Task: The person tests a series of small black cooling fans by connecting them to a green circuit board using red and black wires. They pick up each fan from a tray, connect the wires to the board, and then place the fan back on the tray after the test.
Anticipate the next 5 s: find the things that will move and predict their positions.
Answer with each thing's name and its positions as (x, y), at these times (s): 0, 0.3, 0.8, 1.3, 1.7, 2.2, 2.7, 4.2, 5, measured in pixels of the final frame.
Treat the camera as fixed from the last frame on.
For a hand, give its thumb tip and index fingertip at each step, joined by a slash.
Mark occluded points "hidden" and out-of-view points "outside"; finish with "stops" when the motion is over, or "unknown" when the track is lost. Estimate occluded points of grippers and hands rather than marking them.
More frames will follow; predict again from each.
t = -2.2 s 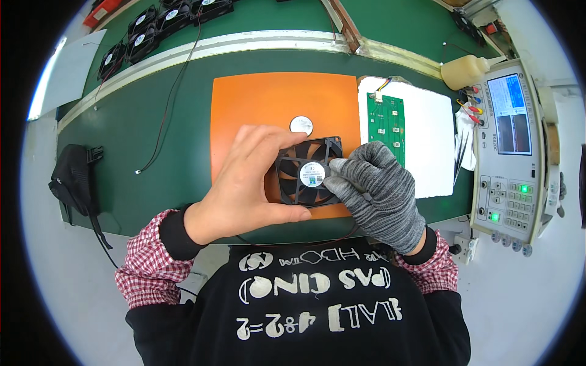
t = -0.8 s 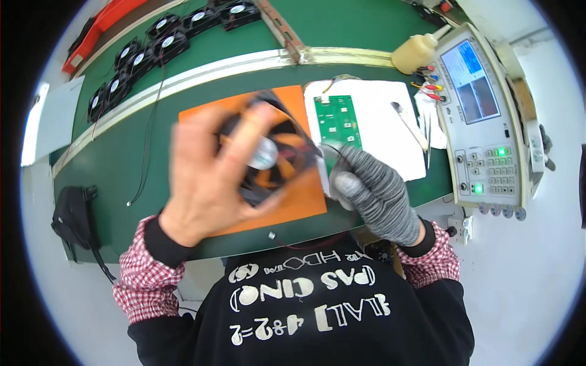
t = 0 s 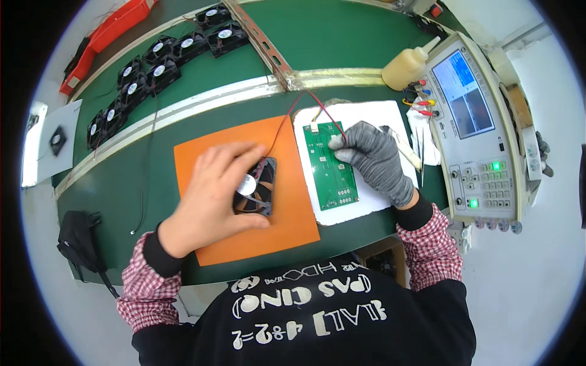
black cooling fan: (248, 186) (250, 190) (183, 261) (407, 17) stops
black cooling fan: (190, 47) (190, 47) (190, 47) (189, 48) (270, 129) (246, 183) (250, 218) (379, 26) (379, 26)
black cooling fan: (227, 38) (227, 38) (227, 38) (227, 38) (227, 38) (227, 38) (227, 38) (255, 184) (175, 278)
left hand: (263, 223)/(260, 147) (269, 212)/(264, 162) (250, 251)/(175, 200) (242, 67)/(228, 36) (319, 163)/(289, 69) (241, 173)/(233, 146) (257, 230)/(237, 176) (264, 188)/(243, 147) (223, 307)/(215, 207)
right hand: (341, 157)/(338, 147) (339, 159)/(338, 150) (340, 158)/(339, 150) (357, 143)/(364, 125) (326, 240)/(307, 216) (342, 152)/(340, 143) (339, 159)/(335, 149) (337, 158)/(338, 149) (336, 165)/(347, 156)

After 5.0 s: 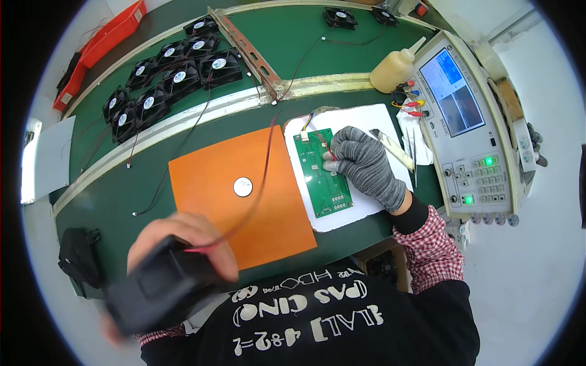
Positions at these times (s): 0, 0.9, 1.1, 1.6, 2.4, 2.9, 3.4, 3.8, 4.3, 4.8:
black cooling fan: (167, 287) (368, 22) stops
black cooling fan: (220, 68) (286, 148) (54, 114) (246, 192) (180, 286) (300, 35) (307, 31) stops
black cooling fan: (181, 80) (181, 80) (181, 80) (181, 80) (181, 80) (254, 211) (317, 293) (228, 184) (251, 198) (248, 204)
left hand: (220, 316)/(207, 220) (278, 155)/(270, 158) (89, 122)/(81, 110) (255, 213)/(235, 163) (214, 300)/(233, 250) (244, 87)/(239, 63) (264, 302)/(265, 295) (200, 211)/(201, 207) (264, 235)/(252, 163) (262, 226)/(253, 168)
right hand: (326, 170)/(336, 161) (314, 211)/(306, 172) (332, 287)/(325, 279) (330, 162)/(321, 148) (328, 167)/(326, 158) (333, 157)/(333, 150) (310, 222)/(289, 209) (333, 158)/(329, 150) (330, 163)/(327, 156) (327, 167)/(326, 156)

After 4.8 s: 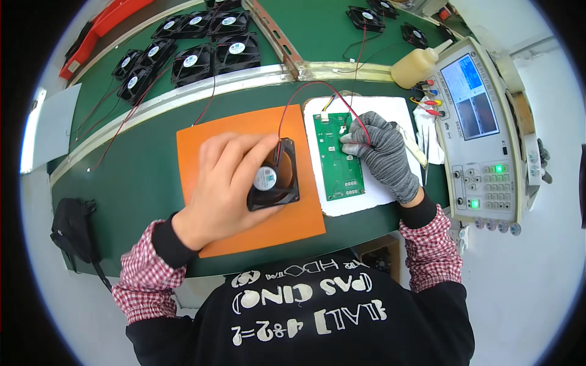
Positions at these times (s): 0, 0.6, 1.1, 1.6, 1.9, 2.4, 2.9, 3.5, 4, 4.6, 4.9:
black cooling fan: (269, 176) (265, 312) (170, 273) (205, 233) (232, 239) (183, 282) (342, 180) (399, 23) stops
black cooling fan: (237, 53) (237, 53) (237, 53) (237, 53) (237, 53) (237, 53) (237, 53) (237, 53) (232, 55) (144, 100) (274, 186)
left hand: (275, 203)/(279, 139) (239, 305)/(217, 311) (195, 264)/(232, 224) (231, 256)/(180, 191) (246, 266)/(219, 198) (118, 216)/(224, 238) (308, 215)/(329, 111) (340, 65)/(328, 66) (225, 58)/(242, 24) (150, 140)/(179, 108) (236, 186)/(272, 170)
right hand: (346, 152)/(346, 140) (339, 154)/(341, 144) (339, 154)/(341, 146) (345, 154)/(347, 144) (346, 154)/(349, 145) (344, 153)/(342, 145) (345, 152)/(351, 145) (357, 135)/(354, 134) (355, 138)/(355, 131) (367, 150)/(359, 140) (346, 153)/(349, 144)

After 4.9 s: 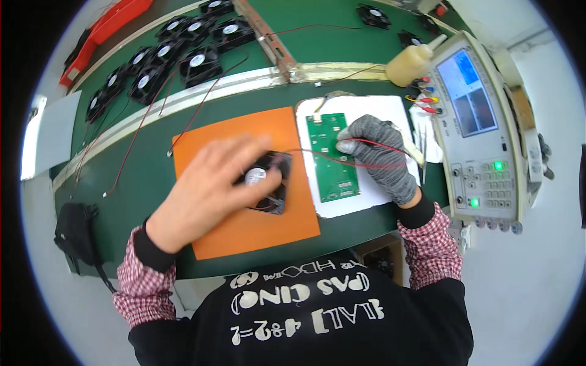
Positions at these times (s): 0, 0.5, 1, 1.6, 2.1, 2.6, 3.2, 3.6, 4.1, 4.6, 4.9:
black cooling fan: (261, 180) (256, 189) (206, 295) (292, 10) (365, 4) stops
black cooling fan: (200, 65) (200, 65) (200, 65) (247, 166) (310, 271) (253, 176) (256, 180) (257, 242) (181, 317) (312, 15) outside
black cooling fan: (233, 33) (233, 33) (233, 33) (233, 33) (233, 33) (233, 33) (233, 33) (233, 33) (233, 33) (254, 50) (268, 61)
left hand: (230, 183)/(262, 167) (262, 218)/(270, 149) (221, 321)/(212, 240) (223, 62)/(217, 8) (276, 291)/(304, 290) (235, 179)/(264, 163) (268, 211)/(268, 144) (266, 273)/(257, 203) (174, 320)/(193, 259) (265, 54)/(255, 22) (277, 105)/(272, 104)
right hand: (339, 150)/(342, 141) (335, 154)/(339, 144) (336, 154)/(342, 143) (344, 144)/(348, 133) (320, 204)/(296, 190) (341, 145)/(342, 135) (346, 150)/(339, 146) (345, 152)/(338, 150) (338, 153)/(335, 146) (345, 145)/(348, 134) (339, 152)/(342, 116)

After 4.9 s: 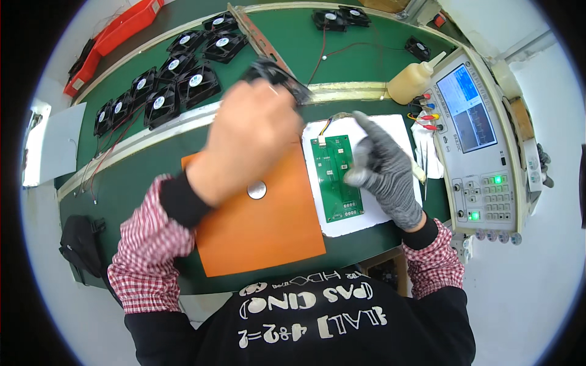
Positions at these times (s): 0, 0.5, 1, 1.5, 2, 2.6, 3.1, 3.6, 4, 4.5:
black cooling fan: (277, 87) (179, 167) (259, 194) (258, 194) (267, 342) (342, 159) (325, 16) stops
black cooling fan: (198, 84) (198, 84) (198, 84) (198, 84) (198, 84) (198, 84) (198, 84) (331, 289) (215, 164) (269, 192)
left hand: (285, 128)/(280, 127) (165, 140)/(167, 130) (270, 228)/(263, 155) (267, 223)/(266, 159) (243, 344)/(246, 298) (305, 164)/(302, 95) (219, 100)/(214, 92) (288, 280)/(288, 282) (199, 195)/(201, 188) (274, 219)/(268, 152)
right hand: (345, 173)/(347, 138) (354, 199)/(349, 184) (352, 171)/(332, 154) (345, 180)/(323, 155) (348, 171)/(346, 161) (351, 169)/(349, 162) (354, 161)/(360, 148) (327, 227)/(310, 213) (354, 167)/(351, 155) (344, 168)/(341, 159)

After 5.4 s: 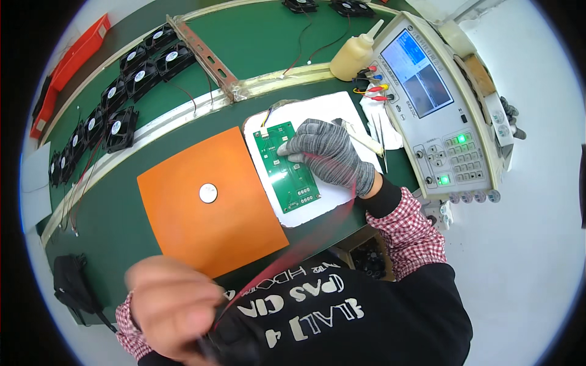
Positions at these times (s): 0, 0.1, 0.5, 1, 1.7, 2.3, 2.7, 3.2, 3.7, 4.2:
black cooling fan: (229, 340) (156, 335) (199, 247) (300, 5) stops
black cooling fan: (174, 59) (174, 59) (174, 59) (173, 56) (111, 159) (215, 203) (140, 327) (225, 246) (280, 2) (280, 2)
black cooling fan: (142, 80) (142, 80) (142, 80) (142, 80) (142, 80) (142, 80) (142, 80) (142, 80) (198, 84) (140, 193)
left hand: (217, 308)/(199, 292) (171, 314)/(190, 304) (226, 261)/(158, 243) (193, 59)/(179, 32) (141, 168)/(99, 123) (233, 230)/(214, 166) (150, 328)/(196, 299) (253, 244)/(178, 176) (208, 114)/(206, 61) (151, 201)/(166, 174)
right hand: (291, 161)/(283, 153) (293, 160)/(285, 150) (291, 161)/(285, 151) (294, 150)/(298, 134) (307, 149)/(300, 140) (292, 165)/(300, 154) (290, 167)/(302, 156) (292, 165)/(299, 156) (306, 145)/(315, 110) (297, 176)/(277, 151)

